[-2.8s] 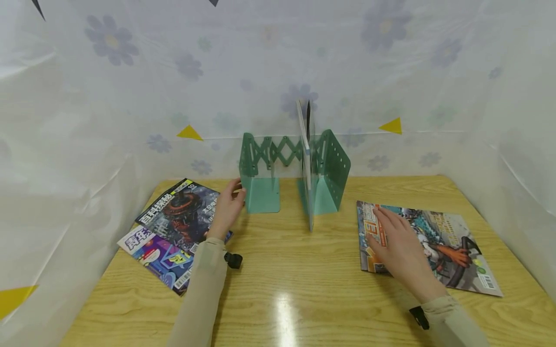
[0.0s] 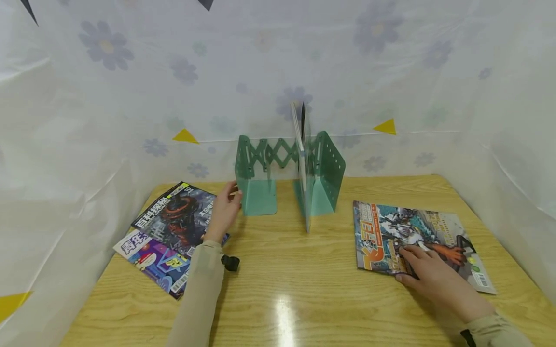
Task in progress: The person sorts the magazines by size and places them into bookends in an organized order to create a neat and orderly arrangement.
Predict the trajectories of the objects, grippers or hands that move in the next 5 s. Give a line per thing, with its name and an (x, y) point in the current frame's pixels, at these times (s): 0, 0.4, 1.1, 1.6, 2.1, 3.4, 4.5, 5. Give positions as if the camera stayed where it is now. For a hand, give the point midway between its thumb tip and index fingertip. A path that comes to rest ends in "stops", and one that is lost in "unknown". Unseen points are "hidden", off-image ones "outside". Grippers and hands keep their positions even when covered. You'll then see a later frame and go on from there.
magazine with teal-orange front and purple back cover: (420, 243) (421, 239) (422, 239) (424, 235) (423, 232) (418, 225) (421, 215) (424, 207)
right hand: (398, 264) (396, 262) (400, 261) (407, 255) (416, 250) (428, 238) (442, 224) (447, 218)

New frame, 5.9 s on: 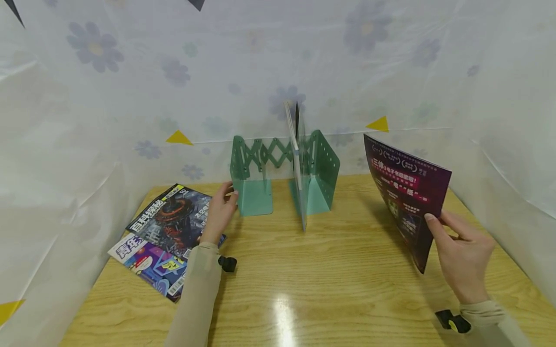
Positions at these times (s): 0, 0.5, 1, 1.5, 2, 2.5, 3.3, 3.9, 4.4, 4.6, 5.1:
magazine with teal-orange front and purple back cover: (410, 195) (404, 195) (396, 199) (386, 203) (373, 204) (361, 200) (346, 185) (340, 189) (347, 187) (347, 187) (344, 182)
right hand: (435, 213) (431, 218) (423, 226) (415, 230) (407, 231) (396, 223) (375, 209) (375, 209) (376, 206) (376, 206) (374, 199)

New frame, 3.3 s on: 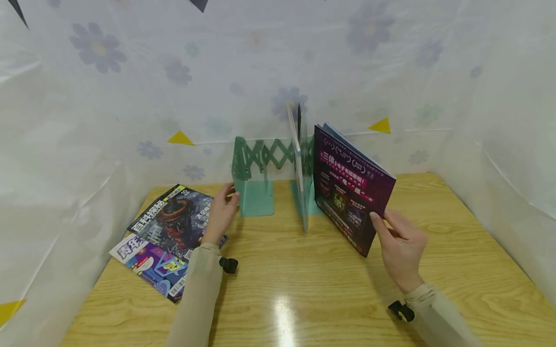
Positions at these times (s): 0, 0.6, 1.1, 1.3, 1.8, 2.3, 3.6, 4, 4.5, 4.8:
magazine with teal-orange front and purple back cover: (348, 187) (341, 190) (348, 189) (349, 189) (346, 183) (341, 182) (336, 168) (331, 166) (326, 165) (323, 164)
right hand: (377, 210) (377, 211) (378, 208) (378, 208) (376, 201) (371, 195) (358, 183) (353, 179) (349, 178) (345, 178)

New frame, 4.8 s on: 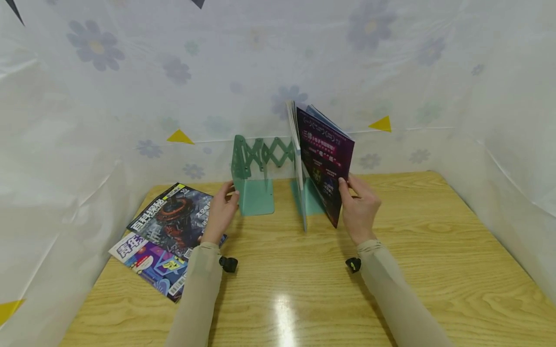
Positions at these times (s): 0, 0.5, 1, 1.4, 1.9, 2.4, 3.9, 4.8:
magazine with teal-orange front and purple back cover: (322, 162) (319, 163) (317, 167) (317, 171) (314, 176) (313, 177) (315, 183) (302, 175)
right hand: (344, 176) (337, 178) (332, 180) (329, 182) (324, 185) (322, 186) (328, 182) (346, 174)

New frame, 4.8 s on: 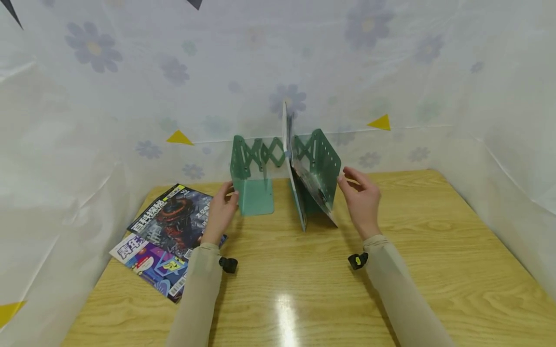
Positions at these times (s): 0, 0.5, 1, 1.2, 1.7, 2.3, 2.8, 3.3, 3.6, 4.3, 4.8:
left hand: (240, 186) (241, 186) (240, 185) (240, 186) (239, 186) (233, 184) (231, 180) (223, 185) (215, 190) (187, 205) (162, 218)

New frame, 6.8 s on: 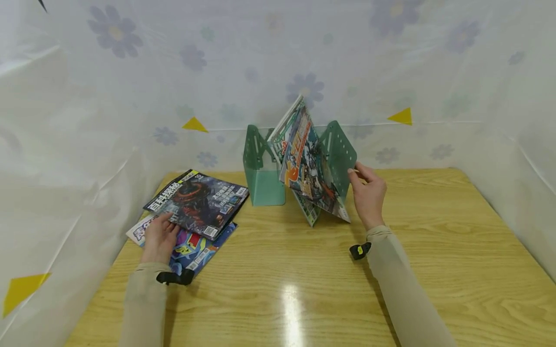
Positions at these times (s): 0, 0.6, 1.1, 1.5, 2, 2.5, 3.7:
dark magazine with red creature cover: (199, 203) (201, 201) (200, 201) (199, 201) (195, 197) (194, 197) (191, 187)
left hand: (168, 216) (178, 209) (181, 209) (182, 208) (182, 201) (182, 200) (183, 190)

